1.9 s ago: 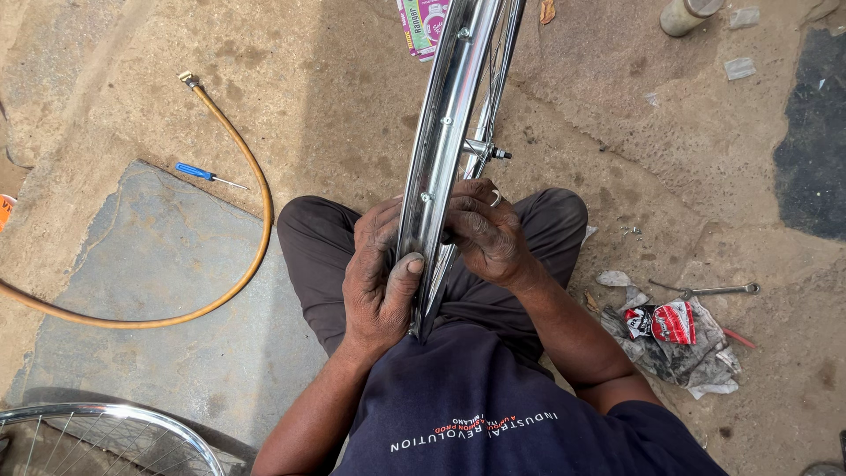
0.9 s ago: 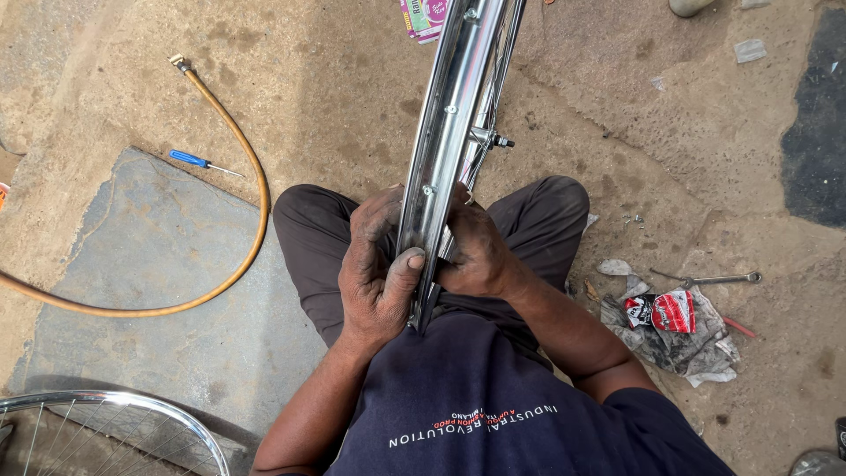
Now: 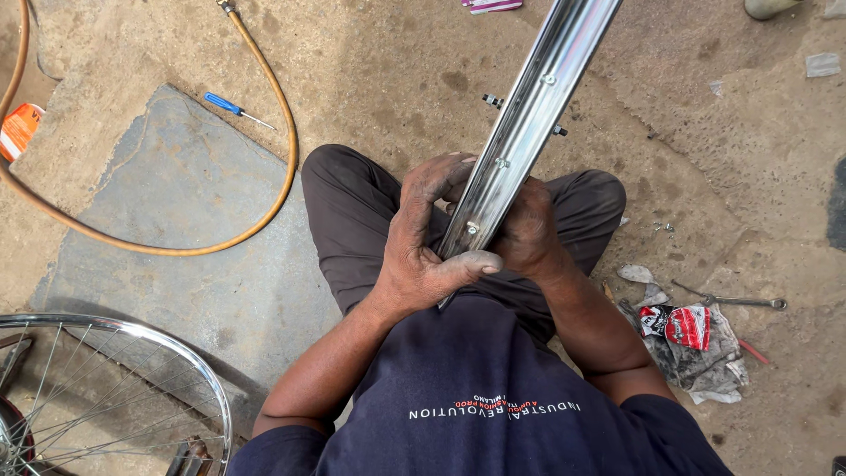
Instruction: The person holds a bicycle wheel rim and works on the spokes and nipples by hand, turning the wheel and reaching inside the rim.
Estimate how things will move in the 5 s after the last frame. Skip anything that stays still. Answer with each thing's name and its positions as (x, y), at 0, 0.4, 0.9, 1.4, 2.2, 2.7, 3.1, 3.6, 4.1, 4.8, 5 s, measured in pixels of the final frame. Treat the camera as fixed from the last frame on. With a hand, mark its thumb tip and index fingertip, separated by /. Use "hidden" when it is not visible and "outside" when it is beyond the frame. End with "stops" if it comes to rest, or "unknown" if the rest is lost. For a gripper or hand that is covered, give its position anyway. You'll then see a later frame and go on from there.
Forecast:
chrome spoked bicycle wheel: (525, 116) (533, 122) (537, 119) (540, 123) (523, 141) (526, 130) (534, 129) (539, 126) (551, 139) (544, 140) (555, 140)
left hand: (496, 278)/(463, 168) (506, 281)/(471, 175) (512, 274)/(475, 173) (512, 277)/(476, 177) (505, 186)/(500, 127) (500, 196)/(490, 135) (507, 202)/(498, 143) (512, 210)/(498, 142) (538, 264)/(513, 151) (536, 264)/(509, 152) (541, 264)/(514, 158)
right hand: (454, 236)/(467, 208) (477, 227)/(500, 193) (478, 233)/(502, 181) (476, 239)/(487, 196) (460, 265)/(472, 222) (492, 190)/(486, 171) (500, 193)/(498, 167) (470, 225)/(485, 194) (492, 249)/(515, 176) (499, 253)/(514, 198) (497, 216)/(518, 167)

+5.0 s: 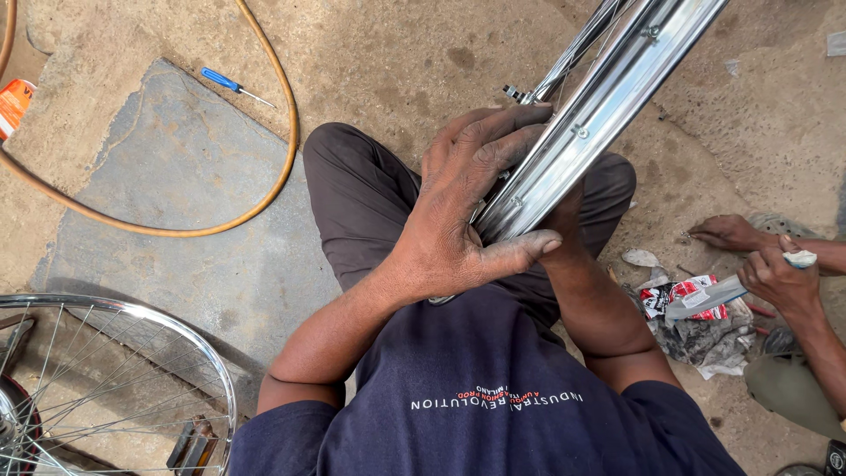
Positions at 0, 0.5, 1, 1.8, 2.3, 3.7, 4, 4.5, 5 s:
chrome spoked bicycle wheel: (574, 124) (568, 122) (573, 123) (562, 124) (556, 125) (540, 95) (541, 94) (529, 104) (527, 108)
left hand: (554, 253)/(532, 141) (527, 207)/(521, 131) (530, 201)/(527, 134) (579, 121)/(575, 56) (541, 142)/(542, 76) (473, 202)/(481, 149) (466, 208)/(478, 150) (448, 204)/(473, 147) (459, 200)/(475, 146)
right hand: (507, 202)/(530, 152) (526, 186)/(534, 154) (507, 197)/(553, 157) (486, 215)/(504, 185) (533, 187)/(564, 158) (456, 198)/(474, 173) (474, 218)/(510, 180) (472, 211)/(492, 176) (495, 210)/(520, 180)

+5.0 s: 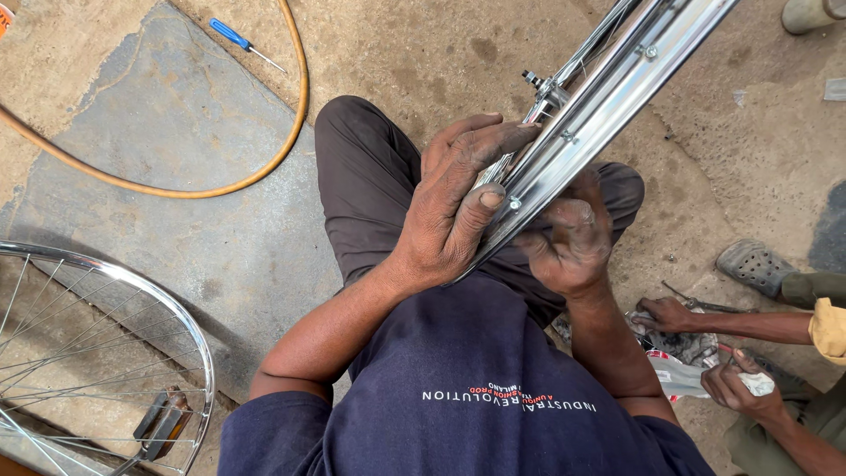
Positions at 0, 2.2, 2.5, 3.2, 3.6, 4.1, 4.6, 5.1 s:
chrome spoked bicycle wheel: (582, 108) hidden (693, 125) (710, 139) (725, 145) (721, 148) (745, 161) (743, 159)
left hand: (499, 193)/(518, 142) outside outside outside outside outside outside (681, 458)/(730, 454)

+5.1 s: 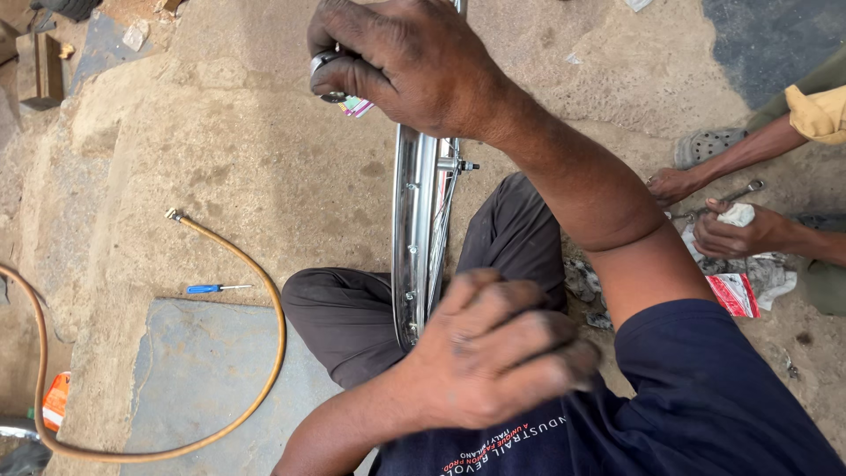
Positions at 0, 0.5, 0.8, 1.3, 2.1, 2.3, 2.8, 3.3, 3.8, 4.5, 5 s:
chrome spoked bicycle wheel: (428, 164) (384, 176) (390, 168) (390, 179) (387, 177) (385, 175) (387, 176) (387, 179) (384, 178) (368, 187) (379, 197)
round metal spoke key: (328, 75) (361, 87) hidden hidden hidden hidden hidden hidden hidden hidden hidden
left hand: (558, 390)/(578, 362) (380, 221)/(365, 176) (376, 246)/(362, 198) (362, 271)/(355, 219) (345, 277)/(323, 227) (335, 277)/(315, 229) (339, 283)/(317, 235) (337, 282)/(319, 236) (337, 282)/(316, 236) (330, 283)/(311, 236) (415, 305)/(335, 220)
right hand: (323, 86)/(334, 55) (379, 89)/(373, 70) (398, 211)/(401, 200) (389, 250)/(378, 241) (356, 292)/(348, 262) (372, 306)/(357, 276) (365, 312)/(359, 268) (363, 314)/(346, 268) (357, 303)/(338, 264) (359, 310)/(344, 269) (387, 285)/(366, 246)

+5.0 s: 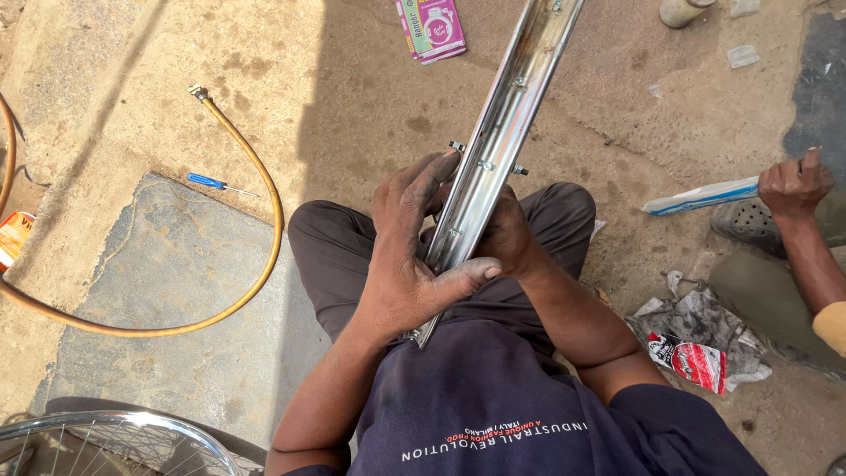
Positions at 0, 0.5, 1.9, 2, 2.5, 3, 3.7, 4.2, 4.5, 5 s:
chrome spoked bicycle wheel: (488, 157) (489, 137) (491, 143) (495, 143) (485, 146) (478, 140) stops
round metal spoke key: hidden hidden (444, 227) (446, 230) (439, 220) (438, 230) (436, 243) (437, 240) hidden hidden
left hand: (501, 278)/(441, 166) (436, 229)/(411, 171) (431, 159)/(423, 114) (443, 161)/(442, 117) (418, 214)/(418, 173) (409, 234)/(408, 189) (416, 239)/(407, 184) (419, 234)/(410, 180) (413, 231)/(403, 177) (413, 229)/(402, 178)
right hand: (453, 249)/(443, 203) (444, 249)/(456, 223) (410, 243)/(424, 211) (414, 255)/(428, 236) (444, 233)/(449, 209) (435, 261)/(438, 238) (410, 250)/(412, 201) (406, 241)/(414, 202) (428, 273)/(440, 237) (424, 276)/(444, 222)

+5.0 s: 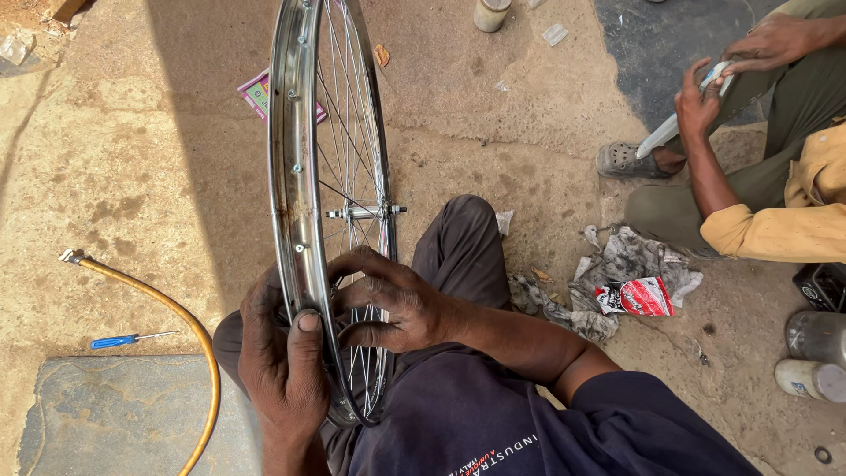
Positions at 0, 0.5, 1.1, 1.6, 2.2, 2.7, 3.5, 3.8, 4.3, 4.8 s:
chrome spoked bicycle wheel: (340, 213) (342, 214) (338, 197) (356, 206) (342, 209) (325, 217) (355, 210) (351, 210) (340, 211) (329, 215)
left hand: (306, 312)/(284, 267) (311, 316)/(289, 269) (315, 230)/(291, 187) (328, 256)/(303, 206) (348, 263)/(311, 221) (302, 188)/(302, 152) (344, 306)/(333, 257) (337, 308)/(327, 259) (324, 307)/(309, 256) (314, 304)/(297, 257)
right hand: (344, 347)/(333, 295) (336, 340)/(332, 276) (325, 254)/(313, 214) (351, 234)/(359, 211) (376, 273)/(366, 250) (358, 260)/(355, 236) (363, 292)/(342, 282) (364, 290)/(345, 270) (353, 309)/(352, 264) (339, 310)/(339, 261)

